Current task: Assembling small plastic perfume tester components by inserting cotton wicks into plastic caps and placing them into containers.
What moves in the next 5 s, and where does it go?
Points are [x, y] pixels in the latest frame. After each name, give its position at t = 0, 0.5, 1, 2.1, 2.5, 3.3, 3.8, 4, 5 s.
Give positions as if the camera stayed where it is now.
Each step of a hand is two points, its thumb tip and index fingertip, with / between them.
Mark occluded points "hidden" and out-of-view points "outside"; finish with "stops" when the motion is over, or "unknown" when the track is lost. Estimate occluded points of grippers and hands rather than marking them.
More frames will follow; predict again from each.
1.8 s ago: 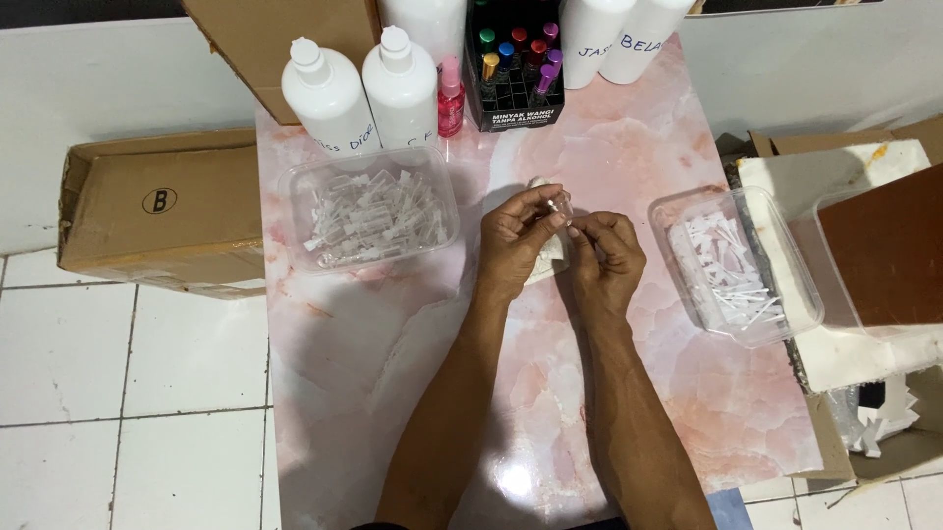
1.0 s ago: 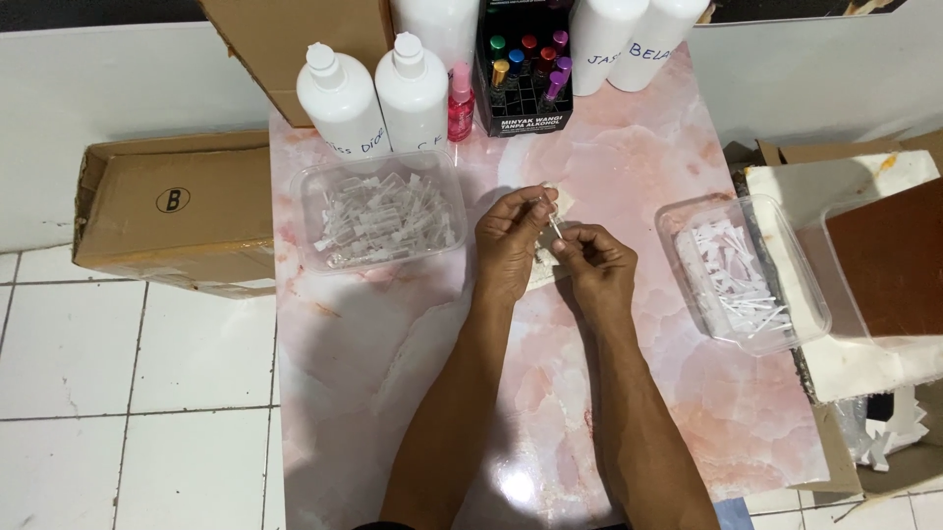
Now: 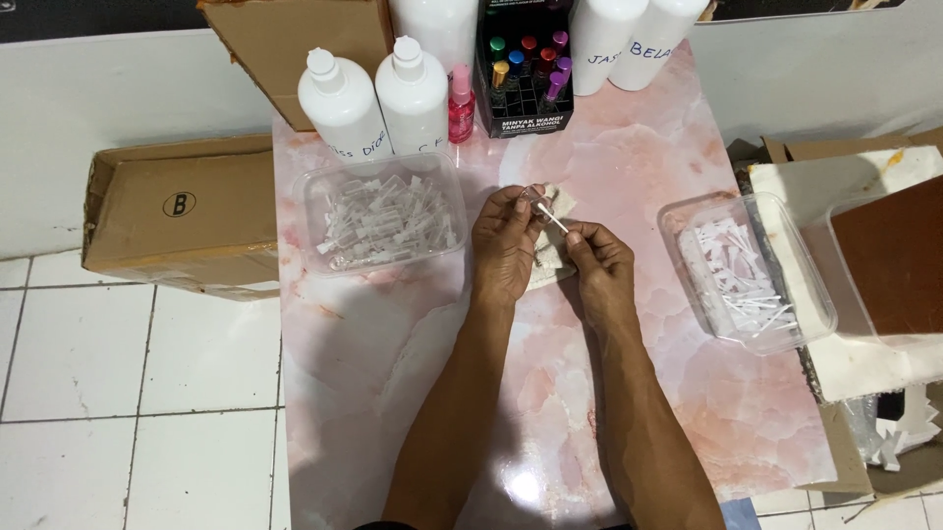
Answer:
left hand: [525, 199]/[522, 188] [547, 206]/[541, 192] [549, 205]/[544, 190] [547, 207]/[544, 193] [548, 208]/[543, 192] [533, 200]/[528, 185] [555, 209]/[543, 191] stops
right hand: [567, 235]/[559, 234] [550, 236]/[555, 229] [555, 235]/[561, 227] [546, 237]/[558, 227] [556, 231]/[567, 223] [552, 239]/[552, 232] [555, 237]/[562, 230] [556, 234]/[565, 230] [576, 232]/[569, 221]

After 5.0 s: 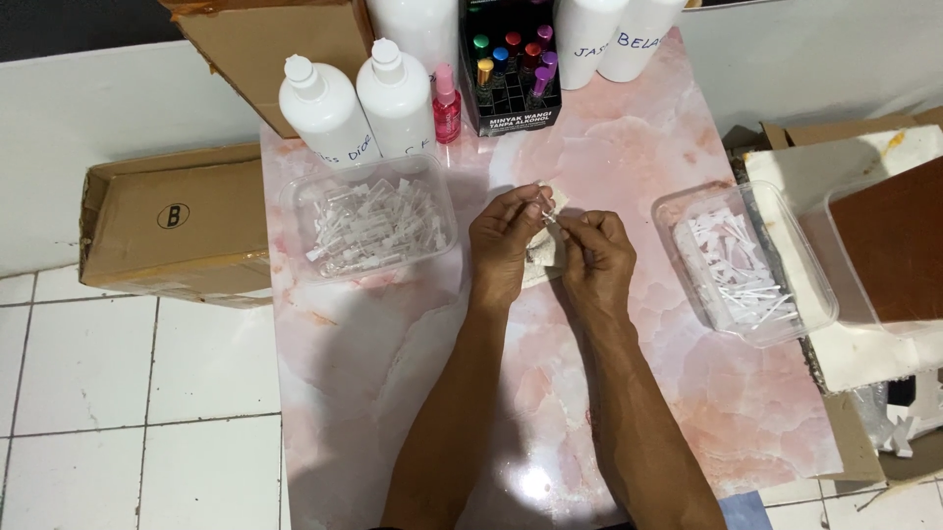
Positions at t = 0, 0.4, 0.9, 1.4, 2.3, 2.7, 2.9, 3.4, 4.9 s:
white cotton swab: [550, 218] [556, 216] [548, 222] [543, 215] [544, 218] [550, 218] [551, 217] [545, 215] [611, 214]
small clear perfume vial: [539, 203] [549, 205] [538, 204] [529, 199] [518, 200] [537, 203] [541, 204] [529, 196] [527, 189]
small off-white cloth: [541, 255] [541, 255] [541, 255] [541, 255] [541, 255] [541, 255] [541, 255] [541, 255] [536, 229]
left hand: [538, 203]/[535, 186] [553, 209]/[542, 193] [549, 203]/[534, 192] [534, 201]/[524, 191] [519, 196]/[513, 182] [541, 203]/[536, 185] [539, 202]/[539, 184] [529, 202]/[527, 176] [521, 196]/[510, 192]
right hand: [567, 230]/[558, 219] [559, 229]/[559, 229] [559, 233]/[552, 227] [545, 239]/[545, 232] [564, 231]/[557, 225] [567, 231]/[557, 226] [570, 232]/[559, 228] [556, 237]/[549, 229] [511, 264]/[521, 229]

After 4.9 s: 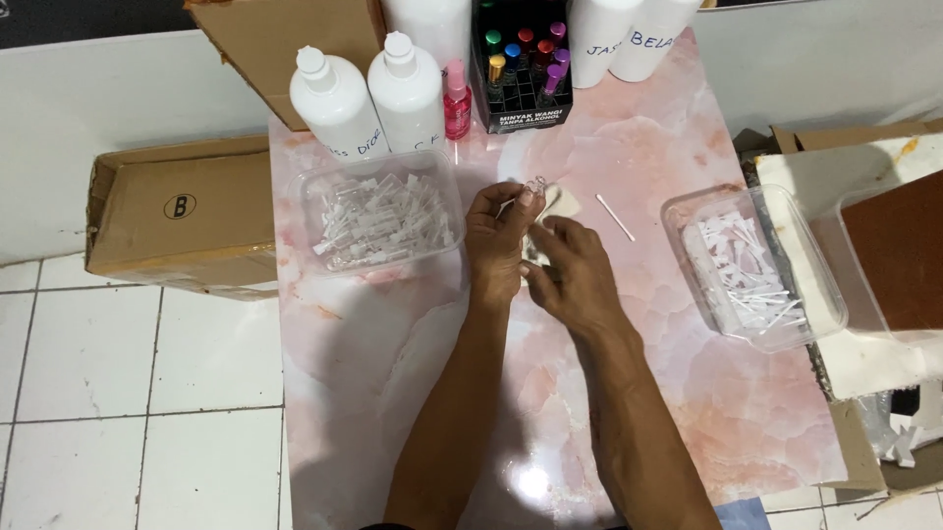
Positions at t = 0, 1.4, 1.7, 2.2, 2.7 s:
small clear perfume vial: [535, 188] [552, 207] [548, 223] [550, 226] hidden
small off-white cloth: [545, 228] [564, 241] [560, 289] [555, 297] [555, 297]
left hand: [529, 196]/[518, 191] [566, 214]/[551, 193] [560, 231]/[548, 209] [563, 236]/[553, 210] [599, 235]/[592, 203]
right hand: [517, 263]/[528, 229] [543, 270]/[542, 259] [538, 320]/[542, 292] [706, 249]/[711, 236] [720, 251]/[723, 232]

